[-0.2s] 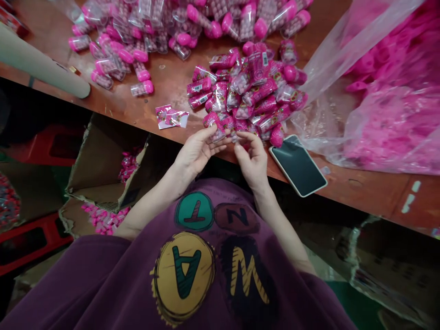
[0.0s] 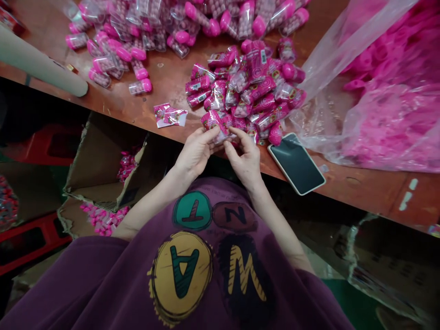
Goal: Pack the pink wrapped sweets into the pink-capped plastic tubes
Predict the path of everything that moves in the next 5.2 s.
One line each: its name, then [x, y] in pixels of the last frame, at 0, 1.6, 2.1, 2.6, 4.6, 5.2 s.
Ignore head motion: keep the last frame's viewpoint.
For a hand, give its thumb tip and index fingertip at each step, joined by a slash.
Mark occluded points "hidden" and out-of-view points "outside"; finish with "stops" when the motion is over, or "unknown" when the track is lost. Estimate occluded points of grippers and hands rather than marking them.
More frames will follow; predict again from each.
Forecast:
pink-capped clear tube of sweets: [219, 133] [220, 129] [220, 119] hidden hidden hidden
pink-capped clear tube of sweets: [140, 87] [140, 87] [140, 87] [140, 87] hidden [227, 133]
pink printed label sleeve: hidden hidden [241, 141] [200, 137] [185, 135] [193, 136]
left hand: [222, 125]/[221, 127] [229, 138]/[227, 132] [221, 126]/[212, 109] [193, 126]/[200, 141] [184, 131]/[189, 133] [193, 135]/[196, 143]
right hand: [225, 143]/[226, 128] [232, 150]/[231, 136] [243, 139]/[247, 127] [203, 132]/[209, 119] unknown

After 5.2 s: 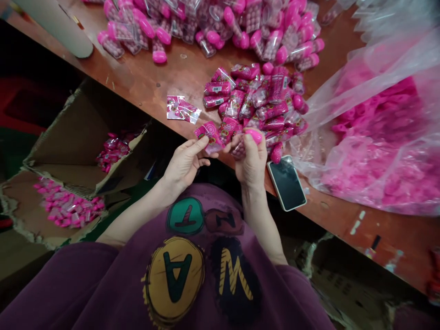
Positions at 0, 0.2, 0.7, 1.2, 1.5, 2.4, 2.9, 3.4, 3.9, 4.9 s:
pink-capped clear tube of sweets: [246, 143] [233, 155] [225, 155] [223, 157] [222, 156] [221, 150] [220, 152] [218, 152] hidden hidden
pink printed label sleeve: [209, 137] [206, 135] [211, 137] [214, 135] [215, 139] [218, 145] [219, 149] [219, 153] hidden hidden
pink printed label sleeve: hidden hidden hidden hidden hidden hidden [191, 112] [191, 112] [191, 112] [203, 132]
left hand: [212, 136]/[209, 144] [207, 130]/[208, 139] [212, 132]/[211, 140] [221, 138]/[218, 149] [226, 148]/[221, 152] [228, 154]/[222, 164] [226, 153]/[220, 163] [226, 157]/[221, 167] [204, 134]/[205, 136] [179, 128]/[183, 141]
right hand: [244, 133]/[239, 130] [232, 146]/[233, 142] [224, 150]/[227, 142] [223, 151]/[223, 141] [218, 155]/[224, 138] [223, 158]/[224, 143] [223, 164]/[223, 148] [220, 166]/[223, 154] unknown

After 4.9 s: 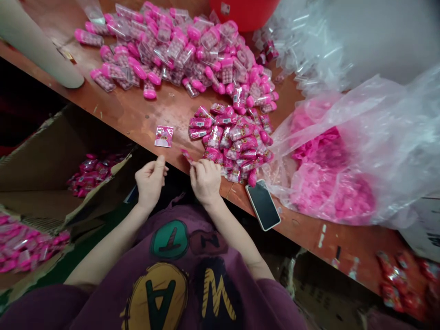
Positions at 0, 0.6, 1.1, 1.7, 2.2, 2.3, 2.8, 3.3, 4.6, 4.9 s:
pink-capped clear tube of sweets: [149, 90] [149, 90] [149, 90] [149, 90] [152, 94] [159, 102] [198, 168] [210, 175] [203, 179] [203, 177]
pink printed label sleeve: [188, 158] [192, 164] [189, 162] [156, 141] [138, 142] [138, 140] [178, 152] [194, 161] stops
left hand: [165, 155]/[169, 166] [197, 169]/[192, 176] [196, 167]/[189, 175] [152, 139]/[153, 149] [137, 140]/[138, 149] [136, 138]/[136, 147] [177, 147]/[173, 156] [194, 158]/[191, 168] [202, 165]/[196, 174] [204, 168]/[199, 180]
right hand: [190, 165]/[189, 165] [195, 171]/[196, 174] [196, 166]/[196, 171] [168, 123]/[171, 135] [152, 93]/[152, 95] [158, 103]/[161, 103] [202, 157]/[193, 157] [207, 173]/[215, 161] [202, 177]/[207, 166] [198, 181]/[206, 165]

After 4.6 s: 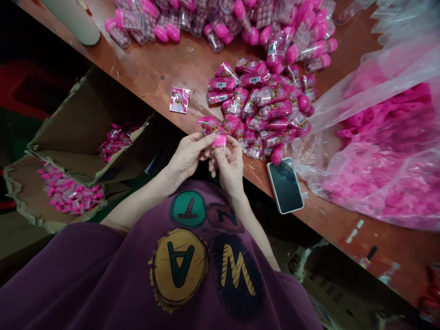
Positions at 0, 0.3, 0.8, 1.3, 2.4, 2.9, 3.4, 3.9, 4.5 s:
pink-capped clear tube of sweets: [219, 148] [219, 147] [219, 144] [220, 145] [202, 133] hidden hidden hidden hidden
pink printed label sleeve: [210, 126] [211, 127] [214, 128] [220, 140] [203, 134] hidden hidden hidden hidden
pink printed label sleeve: hidden hidden hidden hidden hidden hidden [188, 107] [187, 112] [208, 100]
left hand: [219, 132]/[212, 143] [221, 136]/[215, 150] [222, 138]/[215, 153] [227, 152]/[219, 162] [206, 134]/[205, 121] [173, 110]/[176, 109] [176, 116]/[176, 108] [180, 115]/[182, 110] [197, 103]/[200, 121]
right hand: [218, 145]/[225, 137] [213, 150]/[224, 135] [220, 151]/[225, 138] [224, 151]/[223, 141] [205, 141]/[206, 145] [223, 89]/[236, 65] [182, 127]/[185, 114] [184, 127]/[187, 127] [214, 113]/[207, 107]

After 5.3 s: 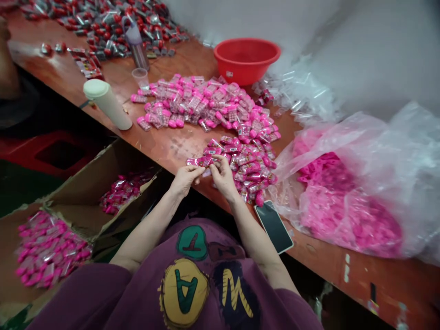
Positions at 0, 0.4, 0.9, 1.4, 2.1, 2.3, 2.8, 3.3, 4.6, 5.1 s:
pink-capped clear tube of sweets: hidden hidden hidden hidden hidden hidden [234, 155] [228, 191] [227, 195] [226, 194]
pink printed label sleeve: [206, 164] [201, 160] [205, 153] [201, 157] [200, 155] [203, 156] [209, 165] [215, 176] [221, 180] [223, 184]
left hand: [207, 168]/[203, 174] [206, 162]/[201, 168] [207, 155]/[201, 160] [203, 159]/[198, 164] [202, 158]/[197, 163] [205, 157]/[200, 163] [211, 161]/[206, 168] [213, 171]/[210, 179] [225, 184]/[221, 192] [230, 191]/[222, 198]
right hand: [209, 164]/[210, 157] [208, 159]/[205, 152] [228, 135]/[228, 132] [239, 130]/[236, 129] [239, 128]/[242, 136] [234, 137]/[243, 131] [234, 157]/[231, 148] [234, 192]/[227, 183] [233, 197]/[231, 189] [228, 197]/[233, 187]

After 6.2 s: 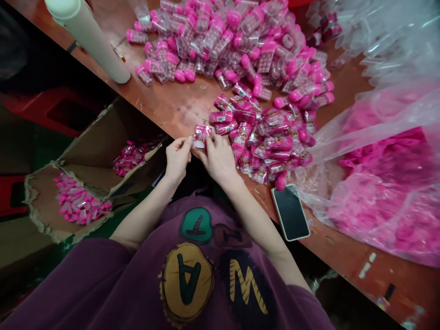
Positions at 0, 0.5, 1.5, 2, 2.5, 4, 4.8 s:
pink-capped clear tube of sweets: [285, 104] [285, 104] [287, 106] [282, 89] [253, 151] [232, 170] [239, 169]
pink printed label sleeve: [203, 135] [203, 134] [230, 133] [226, 128] [232, 147] [222, 154] [219, 155]
left hand: [195, 135]/[195, 144] [195, 132]/[194, 145] [235, 136]/[224, 144] [228, 128]/[217, 138] [234, 141]/[223, 154] [226, 148]/[220, 161] [217, 149]/[212, 156]
right hand: [203, 150]/[207, 137] [210, 148]/[207, 144] [294, 99]/[286, 101] [274, 97]/[278, 85] [243, 146]/[247, 139] [229, 170]/[232, 163] [247, 174]/[232, 175]

